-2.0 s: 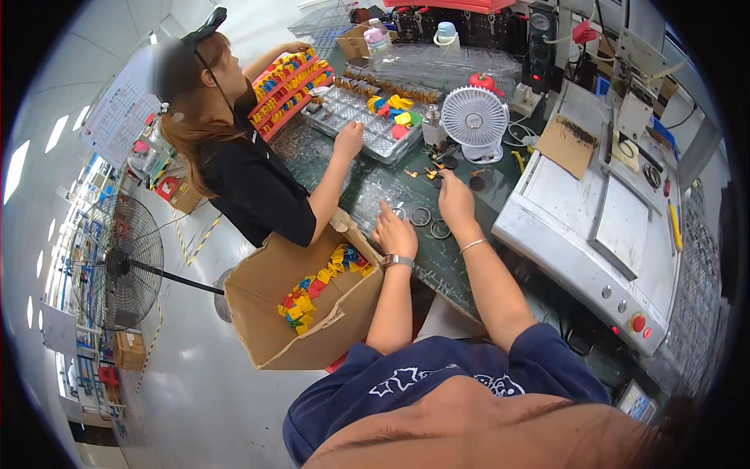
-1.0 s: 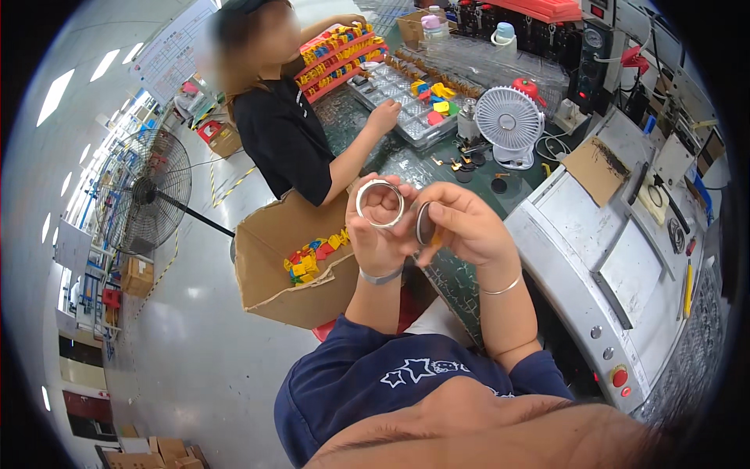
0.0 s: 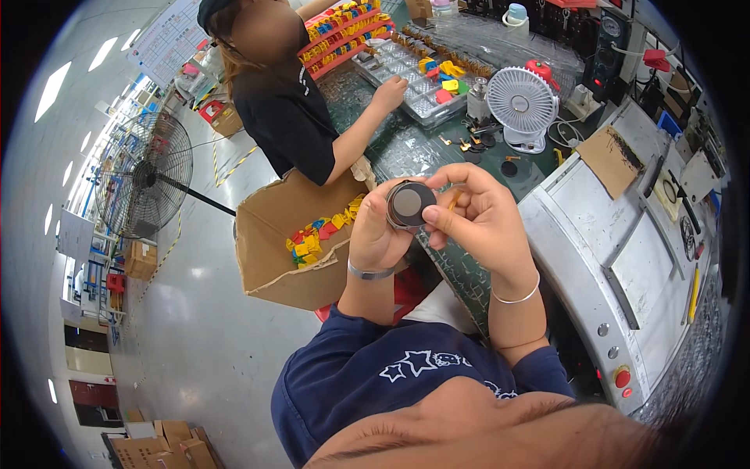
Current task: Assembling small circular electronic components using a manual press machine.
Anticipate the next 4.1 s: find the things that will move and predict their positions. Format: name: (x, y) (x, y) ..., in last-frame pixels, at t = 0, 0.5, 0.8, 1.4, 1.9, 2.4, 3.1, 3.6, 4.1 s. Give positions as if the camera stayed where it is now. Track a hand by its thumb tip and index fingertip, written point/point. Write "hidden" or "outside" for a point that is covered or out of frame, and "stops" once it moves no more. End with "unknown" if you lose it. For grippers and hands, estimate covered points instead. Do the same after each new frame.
silver metal ring: (407, 205) (408, 206) (410, 207) (415, 221) (415, 200) (417, 207) (422, 173) (418, 172) hidden
black disc with flex cable: (412, 204) (411, 206) (412, 208) (415, 221) (415, 200) (417, 207) (422, 173) (418, 172) hidden
black disc with flex cable: (509, 169) (509, 169) (509, 169) (509, 169) (509, 169) (509, 169) (509, 169) (496, 166) (484, 163)
left hand: (358, 199)/(421, 182) (356, 198)/(420, 180) (360, 204)/(420, 182) (381, 201)/(426, 179) (404, 210)/(410, 174) (402, 217)/(407, 178) (417, 170)/(420, 164) (416, 175)/(390, 163) (443, 198)/(431, 157)
right hand: (426, 212)/(424, 185) (425, 212)/(422, 187) (426, 211)/(422, 185) (425, 217)/(429, 192) (430, 198)/(428, 194) (434, 201)/(427, 195) (440, 172)/(444, 169) (492, 171)/(499, 169) (489, 162)/(491, 157)

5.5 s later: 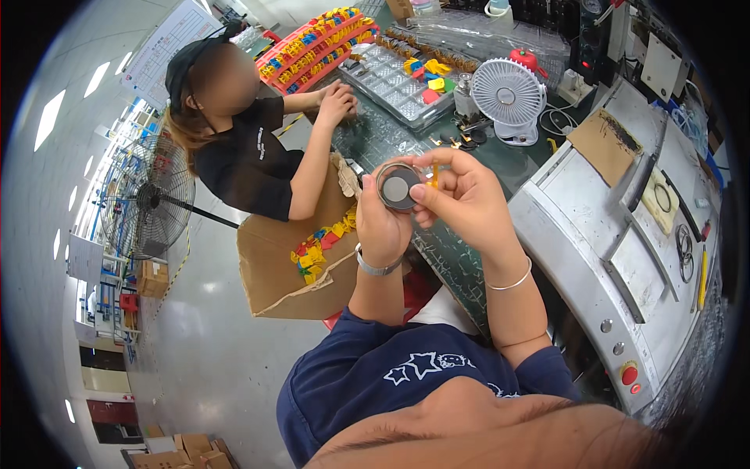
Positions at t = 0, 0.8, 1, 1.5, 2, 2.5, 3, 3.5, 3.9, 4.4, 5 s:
silver metal ring: (396, 184) (397, 191) (396, 191) (403, 190) (418, 187) (411, 197) (408, 199) (406, 198) (398, 178) (419, 173) (421, 171)
black disc with flex cable: (400, 188) (400, 190) (400, 190) (407, 188) (422, 185) (415, 197) (410, 198) (407, 197) (398, 177) (419, 172) (421, 171)
left hand: (354, 174)/(402, 159) (354, 178)/(408, 165) (351, 179)/(404, 164) (360, 181)/(410, 165) (408, 193)/(405, 160) (394, 206)/(397, 169) (394, 208)/(393, 169) (392, 207)/(393, 170) (393, 181)/(393, 161) (421, 174)/(398, 158) (448, 211)/(427, 179)
right hand: (412, 190)/(413, 173) (417, 184)/(411, 175) (416, 183)/(409, 176) (415, 183)/(417, 169) (431, 192)/(430, 177) (423, 192)/(418, 177) (421, 193)/(412, 178) (416, 194)/(409, 178) (406, 175)/(399, 169) (450, 165)/(463, 152) (467, 160)/(473, 157)

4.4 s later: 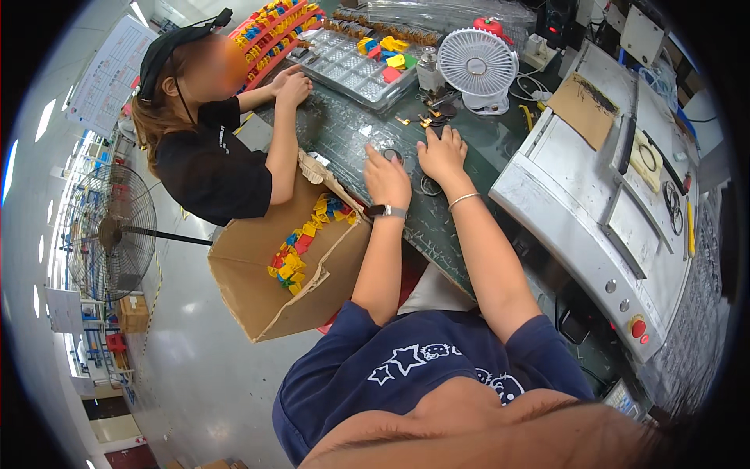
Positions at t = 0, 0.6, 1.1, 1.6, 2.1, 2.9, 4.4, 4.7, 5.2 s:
silver metal ring: (430, 185) (418, 183) (418, 177) (394, 166) (378, 163) stops
black disc with flex cable: (437, 129) (440, 129) (434, 140) (429, 142) (423, 153) (417, 161) (408, 154) stops
left hand: (392, 157)/(365, 144) (426, 191)/(400, 162) (427, 184)/(400, 157) (405, 170)/(374, 155) (385, 163)/(368, 155) (391, 163)/(367, 152) (386, 162)/(372, 155) stops
right hand: (420, 144)/(431, 128) (437, 136)/(442, 131) (430, 136)/(429, 131) (415, 141)/(415, 130) (402, 145)/(404, 140) (405, 153)/(406, 148) stops

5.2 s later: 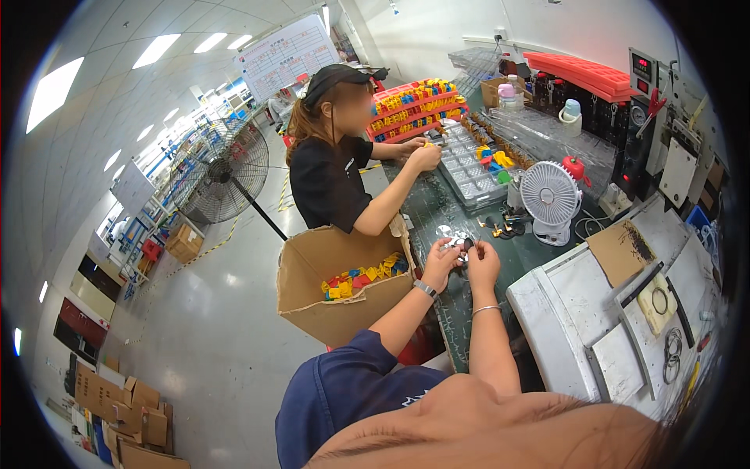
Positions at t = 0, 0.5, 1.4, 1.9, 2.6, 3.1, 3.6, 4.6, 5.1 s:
silver metal ring: (452, 250) (452, 248) (453, 248) (453, 249) (453, 249) (455, 249) (426, 225) (436, 249) (438, 249)
black disc with flex cable: (468, 245) (467, 244) (467, 244) (466, 244) (467, 245) (472, 246) (454, 220) (439, 249) (441, 250)
left hand: (454, 249)/(449, 239) (454, 248)/(449, 239) (454, 249)/(449, 240) (454, 249)/(449, 240) (455, 249)/(449, 240) (458, 249)/(452, 240) (403, 216)/(425, 208) (405, 239)/(445, 231) (411, 239)/(448, 229)
right hand: (471, 248)/(473, 246) (470, 248)/(473, 244) (471, 249)/(473, 244) (471, 249)/(474, 245) (470, 248)/(473, 244) (474, 249)/(477, 245) (467, 221)/(464, 221) (456, 245)/(461, 247) (456, 247)/(463, 250)

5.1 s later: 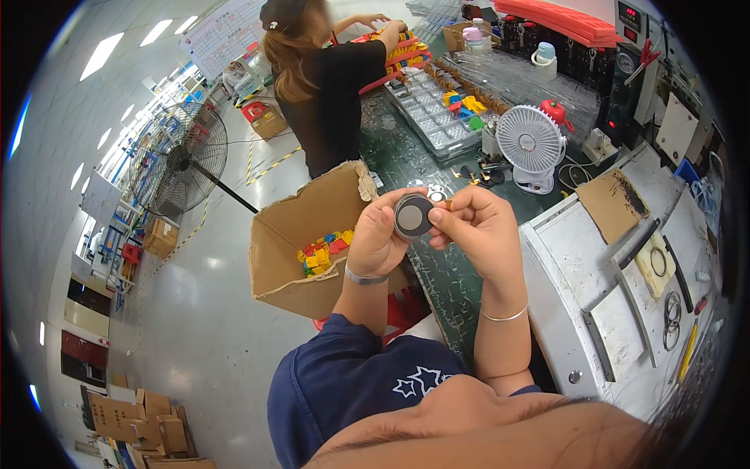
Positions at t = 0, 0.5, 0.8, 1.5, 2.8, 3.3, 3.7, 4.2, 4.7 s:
silver metal ring: (410, 215) (420, 216) (422, 223) (423, 214) (453, 243) stops
black disc with flex cable: (414, 216) (421, 216) (422, 225) (423, 214) (453, 243) stops
left hand: (378, 208)/(420, 189) (398, 214)/(429, 195) (400, 215)/(429, 201) (416, 221)/(422, 186) (449, 245)/(453, 240) stops
right hand: (432, 211)/(440, 214) (431, 218)/(448, 201) (439, 225)/(435, 207) (436, 215)/(438, 207) (603, 318)/(596, 312) (586, 329)/(583, 316) (577, 340)/(575, 326) (580, 368)/(583, 353) (585, 368)/(587, 356)

